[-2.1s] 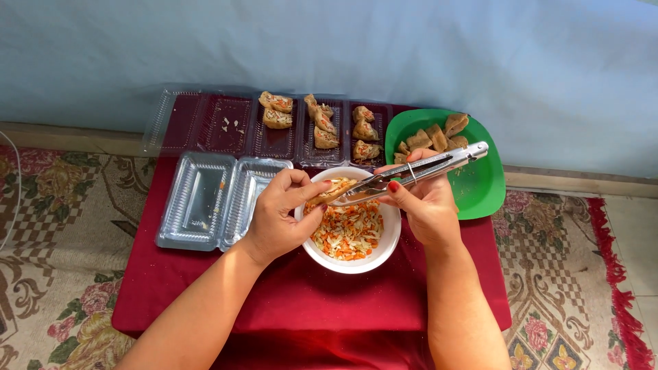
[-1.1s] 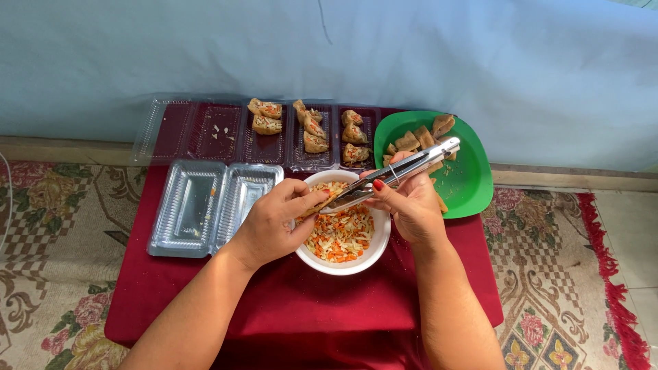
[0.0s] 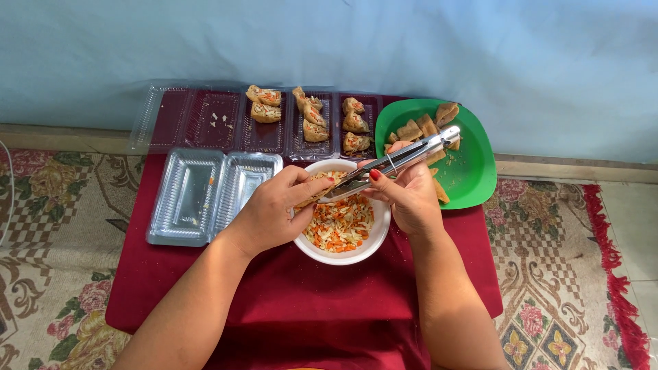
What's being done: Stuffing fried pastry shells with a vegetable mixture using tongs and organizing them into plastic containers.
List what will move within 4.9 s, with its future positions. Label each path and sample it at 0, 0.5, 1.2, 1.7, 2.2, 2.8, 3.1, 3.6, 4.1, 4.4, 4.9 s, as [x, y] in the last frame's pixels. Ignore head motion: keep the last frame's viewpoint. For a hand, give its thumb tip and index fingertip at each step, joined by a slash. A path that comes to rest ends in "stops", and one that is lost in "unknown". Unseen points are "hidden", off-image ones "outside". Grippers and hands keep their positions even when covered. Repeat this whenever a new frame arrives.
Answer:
metal tongs: [391, 164] [391, 164] [391, 165] [391, 164] [390, 165] [392, 165] [392, 165] [392, 164] [424, 160] [410, 173] [402, 180]
stuffed fried pastry shell: [318, 191] [319, 191] [319, 191] [318, 187] [317, 187] [317, 184] [317, 185] [317, 185] [304, 175] [303, 171] [308, 173]
left hand: [307, 204]/[332, 179] [310, 203]/[332, 183] [312, 206]/[318, 189] [308, 204]/[302, 189] [309, 203]/[300, 185] [307, 199]/[296, 190] [308, 199]/[306, 188] [309, 200]/[307, 184] [300, 192]/[297, 160] [299, 189]/[296, 160] [301, 192]/[301, 164]
right hand: [374, 171]/[392, 150] [375, 170]/[394, 149] [377, 169]/[395, 149] [379, 171]/[397, 150] [379, 171]/[397, 151] [380, 170]/[399, 149] [379, 170]/[398, 149] [379, 170]/[398, 149] [404, 169]/[429, 147] [384, 184]/[412, 158] [378, 188]/[400, 170]

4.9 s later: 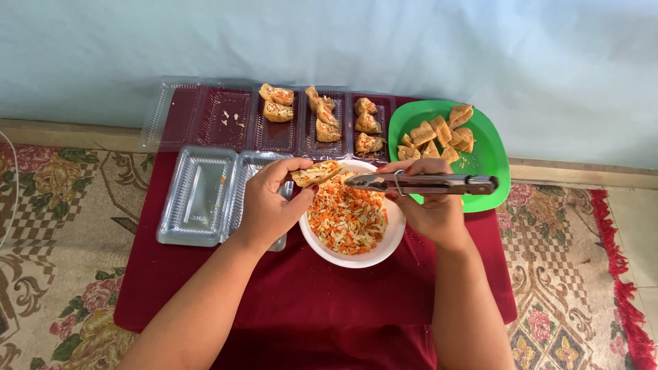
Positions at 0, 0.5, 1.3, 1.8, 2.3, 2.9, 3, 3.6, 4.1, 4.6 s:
metal tongs: [413, 183] [444, 191] [442, 196] [427, 197] [433, 196] [466, 205] [459, 205] [400, 226] [453, 224] [425, 211]
stuffed fried pastry shell: [317, 174] [325, 182] [327, 183] [328, 186] [328, 188] [319, 180] [318, 185] [319, 193] [322, 198] [323, 201]
left hand: [309, 193]/[310, 165] [313, 196]/[319, 170] [320, 198]/[320, 174] [321, 199]/[322, 177] [319, 202]/[322, 180] [311, 192]/[319, 170] [311, 198]/[320, 171] [317, 206]/[310, 184] [318, 209]/[311, 186] [323, 209]/[312, 186]
right hand: [388, 190]/[412, 172] [419, 199]/[459, 181] [414, 204]/[455, 187] [400, 204]/[436, 186] [408, 205]/[443, 185] [443, 212]/[473, 194] [431, 214]/[465, 195] [374, 228]/[404, 216] [423, 227]/[464, 216] [395, 219]/[437, 197]

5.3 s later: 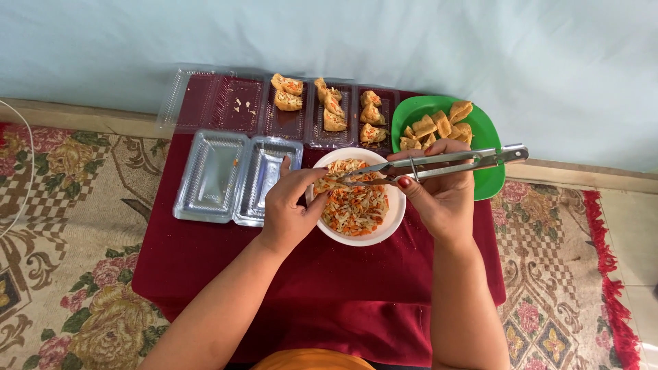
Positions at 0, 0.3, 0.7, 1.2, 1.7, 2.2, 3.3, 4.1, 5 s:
metal tongs: [426, 166] [423, 169] [461, 180] [442, 177] [440, 179] [468, 182] [417, 120] [400, 128] [410, 124]
stuffed fried pastry shell: [329, 183] [327, 185] [328, 185] [332, 182] [333, 181] [331, 176] [336, 157] stops
left hand: [328, 190]/[326, 170] [333, 189]/[335, 176] [329, 190]/[330, 173] [331, 190]/[329, 175] [328, 191]/[328, 174] [328, 184]/[318, 153] [326, 175]/[324, 141] stops
right hand: [402, 176]/[434, 154] [397, 179]/[432, 154] [434, 182]/[475, 165] [425, 180]/[451, 166] [420, 183]/[445, 167] [427, 192]/[472, 164] [385, 151]/[403, 110] [374, 156]/[382, 127] [385, 156]/[396, 119]

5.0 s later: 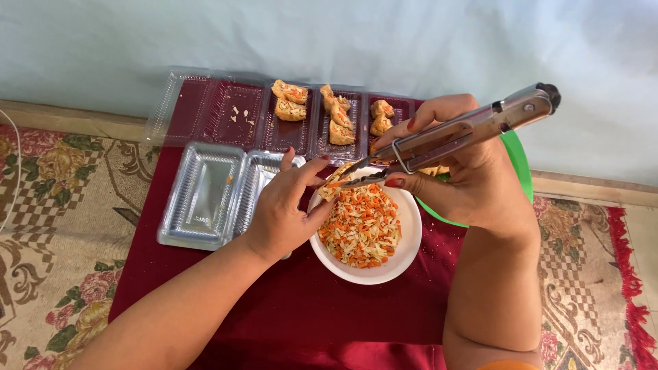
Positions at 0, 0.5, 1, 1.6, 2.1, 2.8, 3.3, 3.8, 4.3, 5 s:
metal tongs: [427, 148] [419, 142] [432, 146] [427, 146] [421, 145] [460, 160] [527, 167] [455, 232] [433, 230] [427, 235]
stuffed fried pastry shell: [335, 183] [336, 181] [335, 181] [336, 181] [336, 181] [338, 180] [340, 176] [337, 178] [346, 199] [343, 209]
left hand: [325, 202]/[325, 162] [326, 198]/[324, 162] [324, 200]/[324, 162] [325, 198]/[324, 163] [325, 199]/[325, 163] [325, 199]/[323, 159] [328, 198]/[326, 182] [327, 192]/[327, 182] [331, 209]/[329, 177] [326, 223]/[323, 183]
right hand: [395, 184]/[409, 142] [392, 182]/[407, 124] [404, 182]/[427, 128] [394, 182]/[411, 130] [394, 183]/[410, 126] [418, 195]/[437, 178] [476, 195]/[527, 149] [424, 239]/[460, 217] [403, 236]/[422, 221] [522, 273]/[529, 250]

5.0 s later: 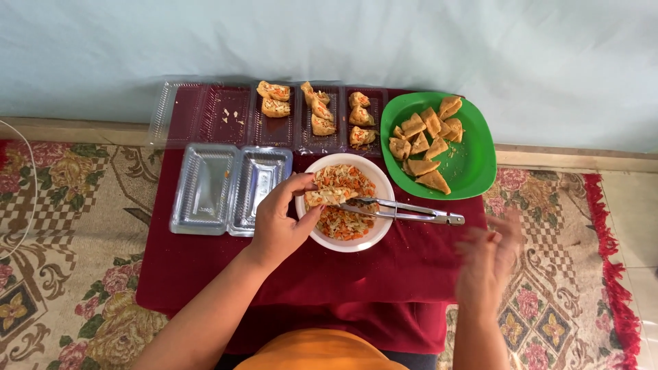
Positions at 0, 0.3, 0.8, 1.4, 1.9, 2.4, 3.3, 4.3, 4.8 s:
metal tongs: [401, 211] [401, 211] [401, 211] [401, 211] [401, 211] [401, 211] [401, 211] [401, 210] [422, 210]
stuffed fried pastry shell: [329, 196] [333, 207] [331, 207] [331, 206] [331, 208] [332, 203] [333, 198] [321, 183] [321, 180]
left hand: [317, 209]/[310, 177] [321, 221]/[320, 179] [325, 219]/[323, 180] [324, 214]/[325, 179] [326, 216]/[328, 195] [326, 214]/[324, 188] [319, 207]/[318, 184] [316, 195]/[305, 179] [317, 195]/[304, 179]
right hand: [481, 236]/[486, 217] [376, 251]/[372, 201] [344, 210]/[341, 197] [335, 209]/[336, 196] [336, 210]/[336, 197] [349, 205]/[343, 194] [364, 202]/[362, 166] [389, 217]/[420, 187] [421, 215]/[432, 194]

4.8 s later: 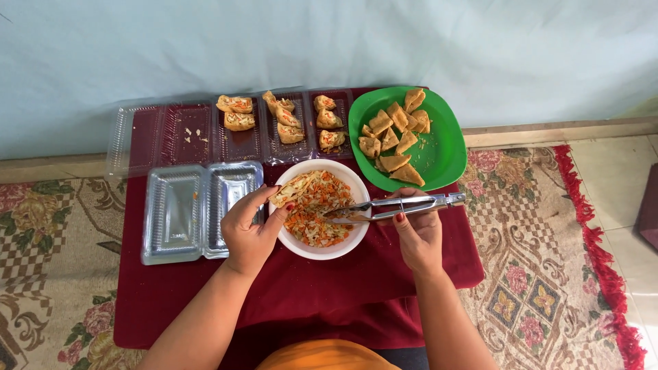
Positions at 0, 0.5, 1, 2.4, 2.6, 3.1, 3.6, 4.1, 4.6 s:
metal tongs: [396, 208] [403, 201] [393, 197] [404, 201] [385, 210] [403, 210] [357, 217] [359, 219] [382, 224]
right hand: [395, 212]/[405, 189] [405, 207]/[467, 172] [393, 206]/[457, 167] [378, 205]/[420, 191] [355, 221]/[393, 203] [375, 218]/[416, 203] [338, 218]/[359, 211] [340, 215]/[357, 217] [355, 230]/[390, 220]

